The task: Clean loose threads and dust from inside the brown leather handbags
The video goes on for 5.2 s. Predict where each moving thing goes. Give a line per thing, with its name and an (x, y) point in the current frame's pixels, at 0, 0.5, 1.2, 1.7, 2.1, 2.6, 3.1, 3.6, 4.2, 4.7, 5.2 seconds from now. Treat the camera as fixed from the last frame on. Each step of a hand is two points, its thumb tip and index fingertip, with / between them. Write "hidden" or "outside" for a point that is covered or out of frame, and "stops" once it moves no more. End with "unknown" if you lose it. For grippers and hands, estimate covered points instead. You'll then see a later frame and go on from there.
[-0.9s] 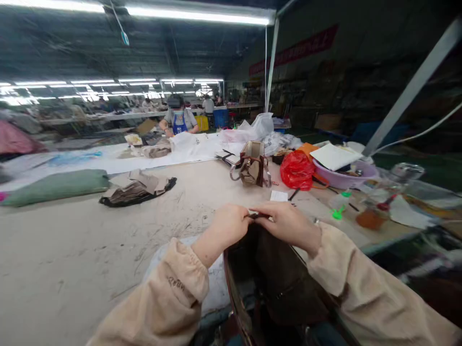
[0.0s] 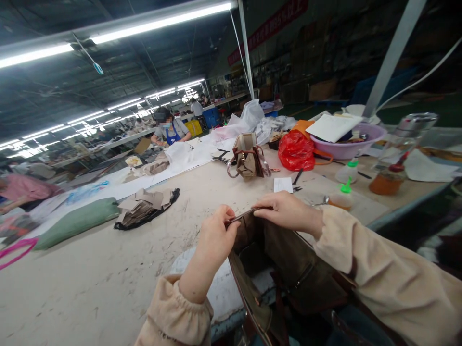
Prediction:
brown handbag with olive lining: (285, 274) (282, 276) (281, 278) (279, 280) (282, 279) (276, 278) (273, 278) (270, 276) (249, 255) (243, 229) (253, 281)
left hand: (235, 223)/(234, 219) (243, 228)/(240, 229) (241, 219)/(240, 228) (239, 233)/(237, 234) (235, 223)/(236, 233) (235, 228)/(234, 238) (247, 218)/(247, 225) (245, 217)/(243, 225) (249, 215)/(249, 220) unknown
right hand: (255, 213)/(251, 211) (248, 220)/(245, 216) (246, 215)/(246, 217) (248, 215)/(249, 218) (248, 215)/(251, 217) (253, 216)/(249, 217) (252, 216)/(247, 213) (273, 207)/(264, 197) (259, 219)/(251, 215) (256, 221)/(250, 217) (322, 247)/(307, 246)

